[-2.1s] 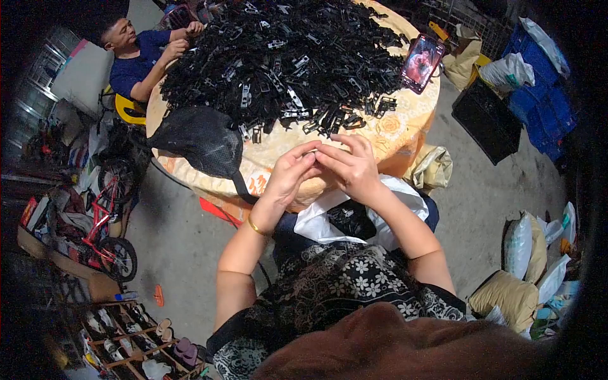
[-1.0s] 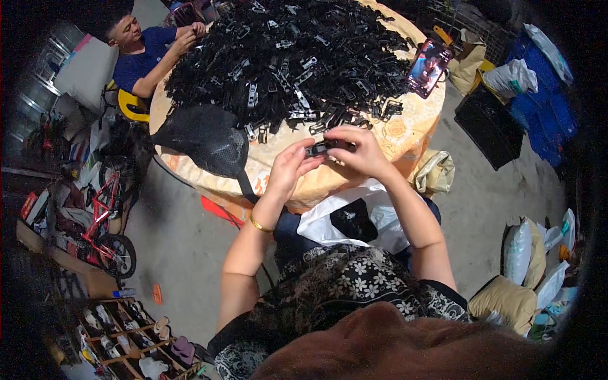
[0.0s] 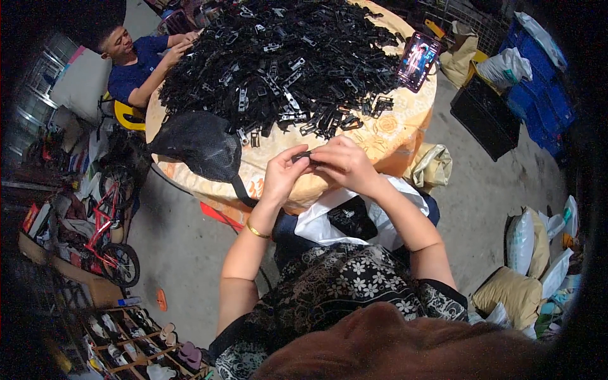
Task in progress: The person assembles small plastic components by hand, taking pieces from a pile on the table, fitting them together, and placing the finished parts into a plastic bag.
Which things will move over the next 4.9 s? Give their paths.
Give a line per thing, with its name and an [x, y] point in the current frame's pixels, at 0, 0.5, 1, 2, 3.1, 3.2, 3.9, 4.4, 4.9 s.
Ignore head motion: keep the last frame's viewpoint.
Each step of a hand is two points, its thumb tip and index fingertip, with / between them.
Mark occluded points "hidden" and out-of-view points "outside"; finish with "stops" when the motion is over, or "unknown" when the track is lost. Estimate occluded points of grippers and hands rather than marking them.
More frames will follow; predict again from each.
black plastic clip body: [304, 157] [331, 174] hidden hidden hidden hidden hidden hidden hidden
black plastic clip frame: [311, 158] [335, 173] hidden hidden hidden hidden hidden hidden hidden
black plastic clip body: hidden hidden hidden [297, 157] [309, 161] [308, 157] [319, 161] [318, 159] [316, 155]
left hand: [307, 160]/[307, 145] [328, 182]/[329, 157] [299, 118]/[299, 107] [301, 160]/[299, 147] [306, 163]/[313, 149] [302, 157]/[309, 145] [313, 161]/[317, 150] [310, 160]/[315, 150] [303, 151]/[311, 143]
right hand: [323, 169]/[316, 156] [346, 178]/[346, 172] [363, 175]/[364, 167] [314, 161]/[308, 151] [325, 176]/[317, 162] [321, 174]/[315, 159] [288, 82]/[279, 74] [289, 75]/[281, 68] [329, 158]/[327, 137]

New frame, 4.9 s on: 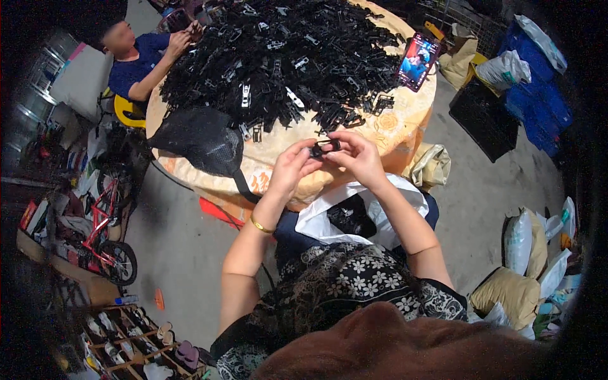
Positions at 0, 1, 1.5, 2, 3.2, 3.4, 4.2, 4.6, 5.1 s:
black plastic clip body: [317, 152] [324, 169] [322, 170] [324, 170] hidden hidden hidden hidden hidden
black plastic clip frame: [328, 145] [328, 168] [327, 170] [328, 169] hidden hidden hidden hidden hidden
black plastic clip body: hidden hidden hidden hidden [336, 112] [328, 110] [321, 149] [323, 157] [325, 155]
left hand: [305, 148]/[312, 140] [318, 168]/[319, 152] [319, 172]/[316, 157] [321, 171]/[321, 152] [334, 123]/[328, 109] [324, 119]/[318, 108] [323, 154]/[324, 144] [318, 156]/[324, 147] [321, 164]/[329, 153]
right hand: [331, 155]/[328, 134] [336, 178]/[335, 161] [339, 179]/[336, 163] [338, 175]/[333, 158] [363, 139]/[368, 131] [344, 127]/[353, 116] [337, 152]/[336, 136] [339, 168]/[333, 154] [331, 174]/[328, 154]

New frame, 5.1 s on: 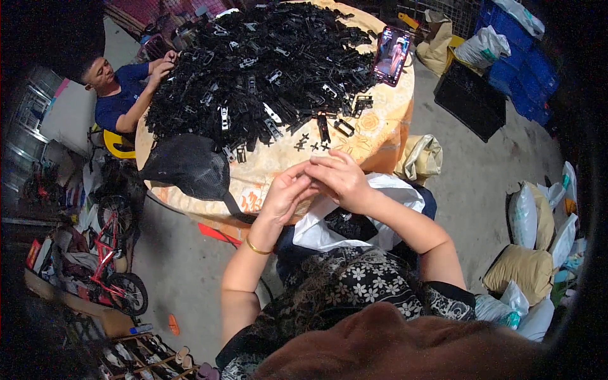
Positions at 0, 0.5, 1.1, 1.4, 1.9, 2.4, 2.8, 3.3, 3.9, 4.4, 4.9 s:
black plastic clip body: [309, 165] [312, 162] [312, 172] [310, 175] [329, 186] hidden hidden hidden hidden hidden hidden
black plastic clip frame: [344, 127] [339, 131] [318, 169] [314, 173] [332, 185] hidden hidden hidden hidden hidden hidden
left hand: [306, 175]/[313, 162] [299, 164]/[306, 155] [313, 173]/[313, 161] [311, 177]/[309, 163] [327, 193]/[329, 170] [246, 115]/[225, 109] [282, 113]/[269, 104] [278, 119]/[268, 106] [300, 149]/[309, 148] [306, 171]/[305, 160] [299, 155]/[299, 147]
right hand: [317, 183]/[311, 164] [343, 137]/[345, 133] [325, 170]/[327, 163] [327, 178]/[327, 167] [343, 189]/[339, 182] [358, 198]/[359, 191] [341, 132]/[340, 125] [349, 113]/[350, 109] [349, 122]/[345, 117] [350, 127]/[353, 126] [325, 160]/[325, 152]

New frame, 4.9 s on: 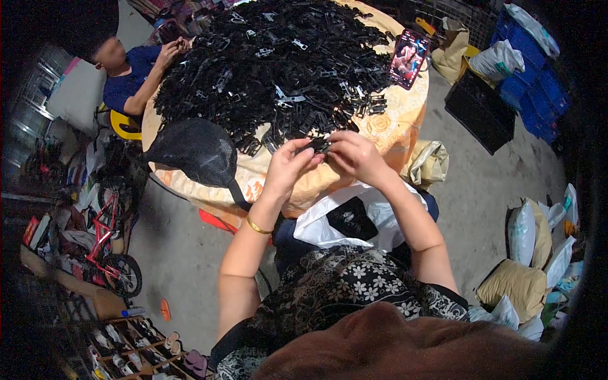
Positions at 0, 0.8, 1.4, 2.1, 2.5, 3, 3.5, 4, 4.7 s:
black plastic clip body: [316, 145] [323, 153] [319, 163] [290, 116] [302, 140] [300, 138] [317, 132] [321, 127] [342, 159]
black plastic clip frame: hidden hidden hidden hidden hidden [327, 115] [330, 114] [324, 119] [347, 158]
left hand: [309, 149]/[310, 141] [316, 162]/[316, 150] [315, 163]/[322, 152] [285, 117]/[282, 109] [292, 141]/[292, 131] [291, 143]/[292, 131] [312, 135]/[315, 123] [318, 134]/[312, 118] [332, 164]/[335, 152]
right hand: [334, 156]/[335, 148] [337, 154]/[337, 134] [332, 175]/[326, 163] [345, 123]/[348, 114] [316, 131]/[313, 119] [338, 117]/[336, 107] [332, 113]/[334, 102] [333, 115]/[331, 104] [346, 158]/[342, 144]

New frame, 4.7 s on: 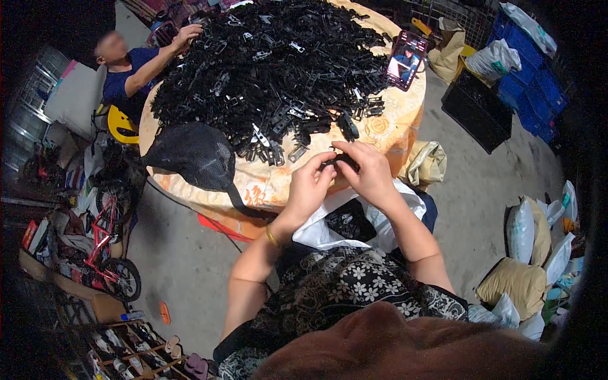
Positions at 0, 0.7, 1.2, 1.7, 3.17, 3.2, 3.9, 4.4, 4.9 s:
black plastic clip body: [340, 161] [334, 168] [340, 187] [352, 204] hidden hidden hidden hidden hidden
black plastic clip frame: [345, 161] [338, 164] [344, 185] [354, 204] hidden hidden hidden hidden hidden
black plastic clip body: [297, 153] [297, 153] [297, 153] [299, 155] [328, 170] [328, 171] [334, 162] [330, 163] [328, 166]
left hand: [330, 167]/[333, 155] [325, 170]/[330, 156] [337, 195]/[338, 170] [355, 221]/[359, 206] [326, 173]/[328, 163] [327, 175]/[330, 165] [326, 163]/[327, 150] [329, 164]/[327, 150] [333, 167]/[332, 152]
right hand: [345, 161]/[340, 147] [344, 177]/[346, 165] [352, 193]/[350, 181] [308, 160]/[300, 150] [342, 170]/[338, 159] [343, 171]/[338, 160] [343, 167]/[345, 154] [338, 171]/[342, 158] [341, 175]/[343, 163]

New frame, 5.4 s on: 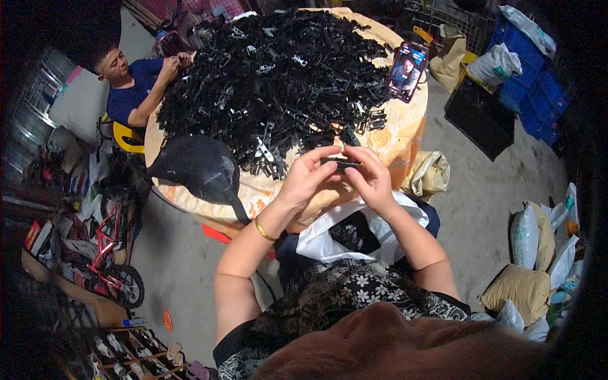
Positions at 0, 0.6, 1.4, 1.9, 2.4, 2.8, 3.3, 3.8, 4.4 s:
black plastic clip body: [338, 164] [345, 186] [348, 184] [343, 170] [340, 155] [326, 156] [337, 177] [339, 187] [343, 188]
black plastic clip frame: hidden hidden hidden hidden [298, 78] [328, 131] [341, 175] [342, 185] [347, 186]
left hand: [334, 164]/[339, 150] [342, 185]/[343, 175] [345, 184]/[348, 177] [341, 170]/[346, 164] [330, 152]/[334, 145] [315, 154]/[320, 147] [327, 180]/[331, 168] [334, 191]/[334, 178] [338, 197]/[335, 177]
right hand: [349, 171]/[346, 154] [350, 22]/[357, 30] [307, 25]/[309, 19] [285, 65]/[278, 55] [298, 87]/[296, 80] [334, 128]/[331, 121] [349, 188]/[350, 180] [357, 204]/[351, 191] [358, 192]/[361, 179]

